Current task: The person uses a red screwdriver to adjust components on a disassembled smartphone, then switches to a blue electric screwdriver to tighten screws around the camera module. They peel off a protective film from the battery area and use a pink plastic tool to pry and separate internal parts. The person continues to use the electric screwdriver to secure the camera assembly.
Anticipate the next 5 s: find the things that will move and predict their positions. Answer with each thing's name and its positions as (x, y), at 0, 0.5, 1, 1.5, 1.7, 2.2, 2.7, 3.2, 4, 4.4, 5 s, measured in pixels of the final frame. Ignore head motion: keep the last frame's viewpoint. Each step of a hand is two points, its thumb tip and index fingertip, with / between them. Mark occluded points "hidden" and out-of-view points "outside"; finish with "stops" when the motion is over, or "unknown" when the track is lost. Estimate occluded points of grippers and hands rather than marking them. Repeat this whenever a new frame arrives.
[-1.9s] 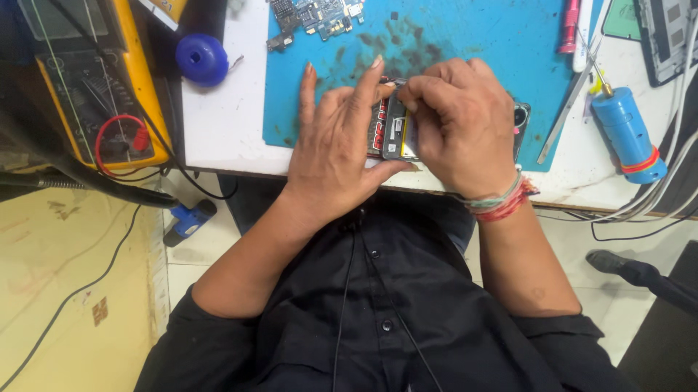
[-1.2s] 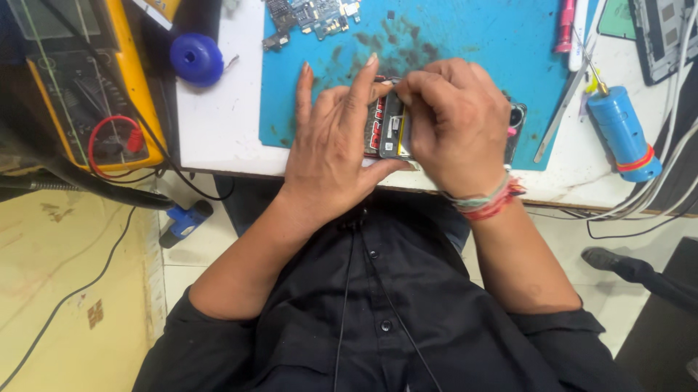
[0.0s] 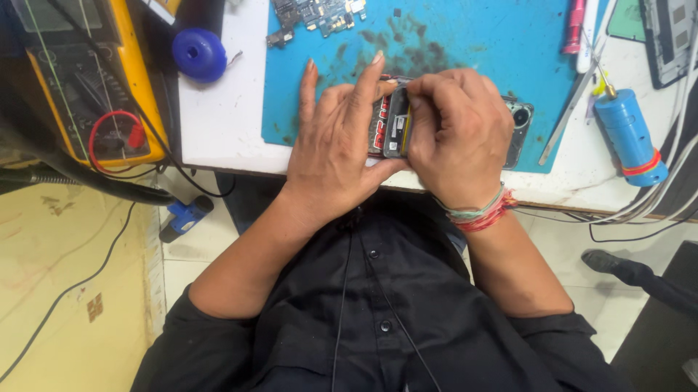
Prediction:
thin pink pry tool: hidden hidden hidden hidden hidden hidden (511, 148) (513, 141) (514, 139) (510, 132) (501, 155)
right hand: (419, 94)/(418, 91) (416, 97)/(412, 92) (419, 95)/(416, 95) (419, 95)/(417, 94) (419, 94)/(417, 96) (416, 94)/(415, 95) (417, 97)/(412, 93) (413, 99)/(409, 97) (420, 103)/(411, 102) (415, 106)/(404, 101) (416, 94)/(411, 91)

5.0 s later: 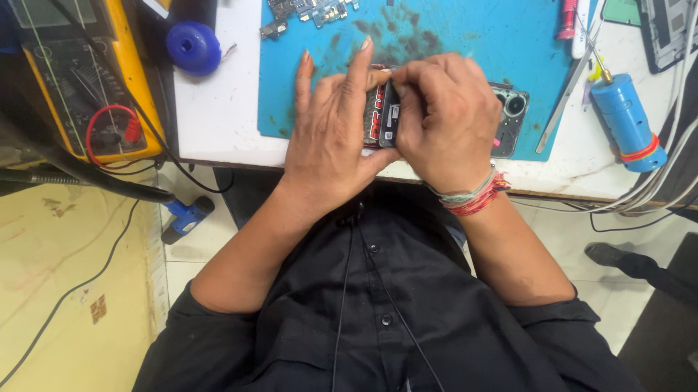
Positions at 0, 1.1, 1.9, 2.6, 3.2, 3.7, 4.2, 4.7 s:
smartphone with back cover removed: (454, 113) (453, 114) (459, 113) (458, 108) (457, 104) (447, 101) (449, 98) (456, 85)
thin pink pry tool: (495, 143) (507, 133) (509, 117) (485, 181) (499, 134) (543, 126) (529, 155) (471, 171)
left hand: (410, 156)/(363, 43) (408, 158)/(370, 46) (407, 154)/(378, 49) (410, 160)/(394, 70) (422, 191)/(407, 101) (424, 185)/(408, 86) (417, 186)/(411, 87) (423, 168)/(409, 84)
right hand: (409, 84)/(403, 81) (412, 116)/(397, 114) (407, 144)/(393, 133) (449, 174)/(458, 161) (482, 125)/(480, 113) (449, 74)/(444, 66) (431, 129)/(416, 114) (437, 150)/(437, 142)

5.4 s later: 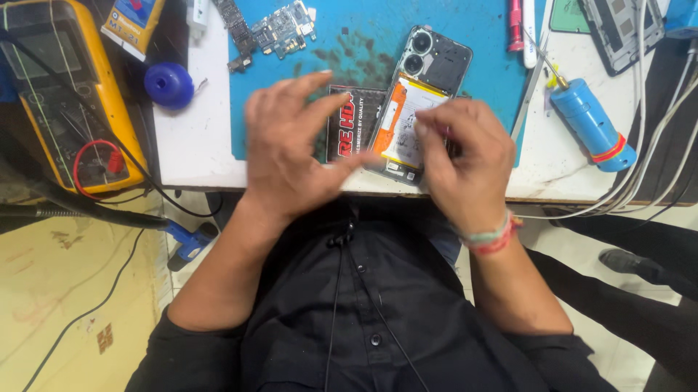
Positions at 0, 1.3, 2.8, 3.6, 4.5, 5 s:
smartphone with back cover removed: (419, 106) (419, 106) (416, 88) (413, 94) (409, 81) (417, 82)
thin pink pry tool: (445, 132) (410, 163) (480, 134) (435, 117) (485, 134) (491, 140)
left hand: (378, 160)/(338, 98) (381, 192)/(383, 136) (389, 169)/(372, 91) (376, 156)/(334, 93) (388, 169)/(364, 97) (390, 167)/(369, 98)
right hand: (423, 124)/(424, 118) (392, 162)/(397, 149) (394, 165)/(375, 155) (408, 98)/(410, 96) (396, 94)/(393, 94) (396, 108)/(389, 106)

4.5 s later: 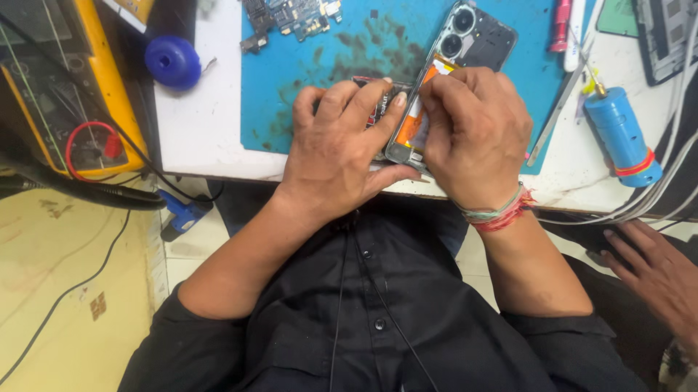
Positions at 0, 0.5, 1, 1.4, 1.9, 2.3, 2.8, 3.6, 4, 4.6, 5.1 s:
smartphone with back cover removed: (452, 90) (460, 92) (458, 89) (458, 92) (459, 90) (459, 90) (440, 88) (447, 88) (453, 88) (453, 88) (448, 114)
thin pink pry tool: (527, 156) (534, 163) (526, 166) (520, 169) (450, 189) (433, 193) (546, 116) (517, 182) (449, 176) hidden hidden
left hand: (415, 179)/(399, 101) (418, 177)/(404, 103) (413, 173)/(402, 104) (403, 168)/(400, 106) (414, 204)/(407, 155) (391, 178)/(382, 181) (416, 184)/(409, 110) (397, 166)/(395, 84) (405, 198)/(398, 136) (395, 177)/(373, 160) (387, 168)/(376, 133)
right hand: (434, 102)/(432, 102) (433, 118)/(427, 115) (431, 114)/(429, 112) (413, 170)/(402, 152) (434, 183)/(437, 171) (419, 192)/(427, 178) (451, 50)/(444, 46) (412, 168)/(398, 156) (427, 176)/(429, 164) (449, 141)/(493, 108) (441, 162)/(477, 86)

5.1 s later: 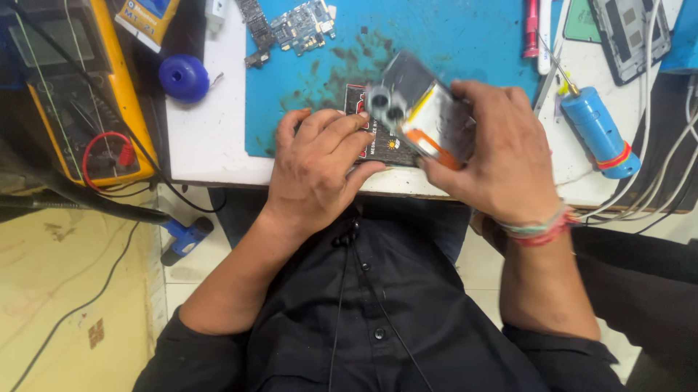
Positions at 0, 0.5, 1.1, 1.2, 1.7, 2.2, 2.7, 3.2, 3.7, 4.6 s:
smartphone with back cover removed: (434, 114) (434, 136) (440, 135) (439, 133) (438, 137) (442, 134) (440, 128) (439, 125) stops
thin pink pry tool: hidden hidden (504, 144) (498, 154) (441, 155) (422, 176) hidden hidden hidden hidden
left hand: (380, 168)/(367, 135) (393, 176)/(370, 91) (390, 169)/(380, 92) (386, 165)/(376, 91) (396, 174)/(373, 91) (367, 163)/(345, 177) (396, 166)/(375, 95) (394, 162)/(375, 96) (396, 157)/(378, 92) (397, 160)/(379, 98)
right hand: (430, 162)/(459, 88) (436, 126)/(420, 89) (407, 125)/(385, 115) (396, 154)/(380, 134) (417, 145)/(411, 137) (404, 173)/(406, 163) (406, 114)/(401, 113) (411, 94)/(407, 92) (411, 94)/(409, 93) (416, 90)/(413, 88)

